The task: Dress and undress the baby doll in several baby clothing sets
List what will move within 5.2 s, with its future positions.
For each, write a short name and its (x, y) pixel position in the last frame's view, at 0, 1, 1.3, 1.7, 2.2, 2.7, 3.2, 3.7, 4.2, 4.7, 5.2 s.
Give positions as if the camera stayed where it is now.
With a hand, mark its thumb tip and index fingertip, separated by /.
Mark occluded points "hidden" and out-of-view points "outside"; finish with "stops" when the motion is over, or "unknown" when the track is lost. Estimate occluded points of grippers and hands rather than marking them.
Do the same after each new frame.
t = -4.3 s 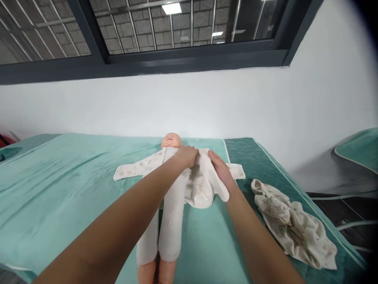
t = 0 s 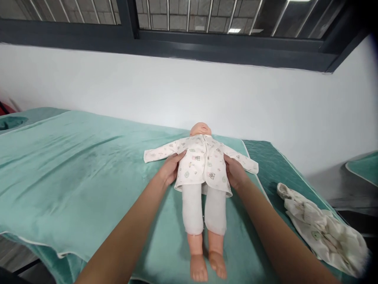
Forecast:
left hand: (188, 153)/(191, 152) (147, 146)/(146, 143) (177, 163)/(177, 154) (195, 185)/(199, 173) (193, 186)/(198, 175) (166, 167)/(167, 170) (161, 175)/(162, 179) (174, 177)/(171, 165) (171, 177)/(172, 173) (173, 176)/(172, 172) (180, 180)/(183, 176)
right hand: (220, 154)/(216, 153) (259, 163)/(265, 159) (214, 180)/(219, 168) (212, 181)/(211, 180) (221, 179)/(221, 181) (245, 182)/(246, 173) (254, 188)/(259, 181) (234, 188)/(238, 177) (248, 191)/(246, 179) (244, 189)/(244, 177) (267, 210)/(262, 195)

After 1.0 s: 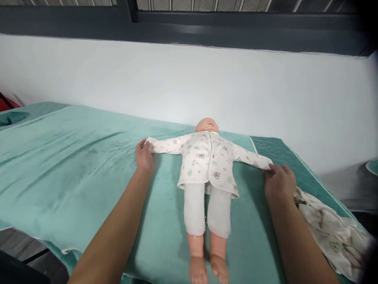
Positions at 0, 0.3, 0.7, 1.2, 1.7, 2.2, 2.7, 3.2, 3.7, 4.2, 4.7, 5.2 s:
left hand: (148, 142)/(147, 139) (180, 162)/(180, 153) (199, 186)/(204, 173) (197, 187)/(203, 176) (168, 167)/(169, 170) (163, 176)/(164, 180) (177, 176)/(174, 164) (173, 177)/(174, 173) (175, 175)/(174, 172) (183, 181)/(186, 177) (182, 204)/(188, 200) (185, 197)/(187, 193)
right hand: (270, 163)/(277, 158) (220, 182)/(226, 169) (218, 183)/(217, 182) (228, 182)/(228, 183) (256, 185)/(256, 175) (266, 192)/(272, 184) (241, 189)/(246, 178) (257, 194)/(255, 180) (254, 193)/(254, 178) (279, 216)/(274, 200) (350, 254)/(341, 243) (230, 207)/(224, 203)

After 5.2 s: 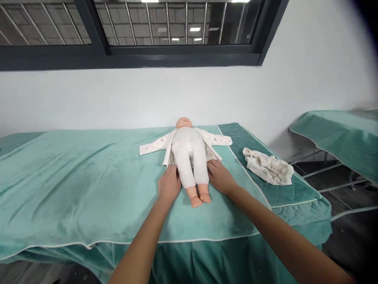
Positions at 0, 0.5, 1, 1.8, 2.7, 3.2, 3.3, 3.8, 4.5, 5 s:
white printed baby shirt: (189, 144) (189, 144) (189, 144) (189, 144) (186, 143) (184, 142) (184, 142) (161, 143) stops
white printed baby pants: (269, 167) (269, 167) (269, 167) (266, 166) (273, 165) (273, 165) (273, 165) (273, 165) (255, 173) hidden
left hand: (178, 172)/(179, 170) (174, 174)/(177, 172) (204, 197)/(211, 195) (203, 207)/(207, 197) (168, 151)/(166, 144) (166, 153)/(167, 148) (166, 154)/(167, 148) (165, 157)/(168, 151) (194, 168)/(191, 147) unknown
right hand: (208, 169)/(205, 169) (252, 164)/(240, 160) (282, 160)/(275, 162) (269, 159)/(267, 160) (230, 162)/(228, 153) (207, 146)/(203, 145) (208, 145)/(203, 142) (232, 161)/(226, 156) (251, 143)/(246, 147) (215, 139)/(220, 135)

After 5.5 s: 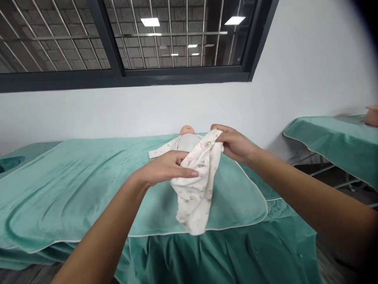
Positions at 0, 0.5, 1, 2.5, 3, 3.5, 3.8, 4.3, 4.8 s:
baby doll with white cloth body: (187, 142) (187, 142) (187, 142) (187, 142) (187, 142) (187, 142) (201, 150) (197, 149) (197, 149)
white printed baby pants: (198, 180) (199, 183) (198, 181) (204, 176) (198, 196) (204, 198) (204, 190) (195, 173) (197, 169)
left hand: (201, 174)/(200, 170) (190, 146)/(193, 145) (195, 154)/(195, 158) (190, 152)/(199, 150) (201, 174)/(201, 175) (205, 180)/(202, 181) (213, 178)/(213, 173) (197, 158)/(196, 155) (193, 158)/(193, 159)
right hand: (210, 141)/(217, 141) (198, 156)/(197, 162) (201, 167)/(199, 173) (216, 144)/(196, 148) (213, 180)/(206, 180) (211, 182)/(208, 179) (216, 173)/(214, 172) (213, 157)/(211, 160) (207, 162)/(201, 156)

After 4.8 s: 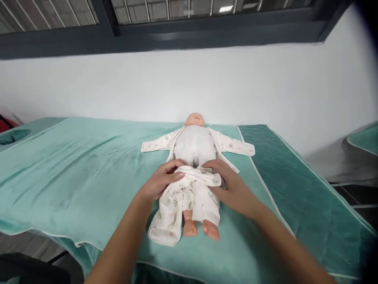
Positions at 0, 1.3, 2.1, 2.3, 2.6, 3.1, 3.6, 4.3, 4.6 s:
white printed baby pants: (187, 200) (189, 199) (192, 201) (194, 203) (195, 215) (200, 226) (200, 220) (197, 214) (193, 209)
left hand: (186, 173)/(187, 172) (181, 172)/(185, 170) (182, 173)/(186, 169) (183, 188)/(188, 184) (186, 209)/(190, 208) (194, 248)/(192, 250) (189, 233)/(191, 223) (173, 211)/(172, 207) (172, 184)/(171, 182)
right hand: (209, 181)/(202, 169) (187, 176)/(180, 175) (187, 180)/(176, 177) (188, 184)/(182, 183) (190, 198)/(192, 191) (195, 210)/(202, 194) (197, 208)/(195, 194) (194, 203)/(188, 192) (196, 199)/(181, 187)

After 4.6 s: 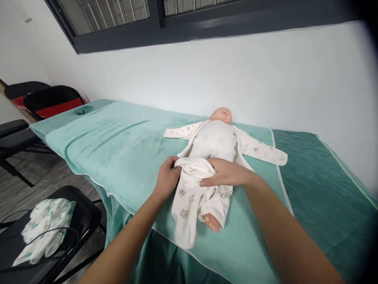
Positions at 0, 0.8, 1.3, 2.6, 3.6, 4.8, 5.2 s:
white printed baby pants: (198, 196) (200, 184) (203, 183) (201, 181) (201, 186) stops
left hand: (183, 168)/(182, 166) (183, 166)/(181, 174) (184, 170)/(182, 171) (190, 201)/(185, 197) (193, 132)/(192, 133) (167, 136)/(167, 137) (173, 137)/(173, 134)
right hand: (201, 185)/(190, 172) (199, 167)/(195, 160) (206, 159)/(211, 160) (207, 165)/(204, 161) (242, 138)/(245, 144) (259, 154)/(264, 153) (264, 163)/(268, 156)

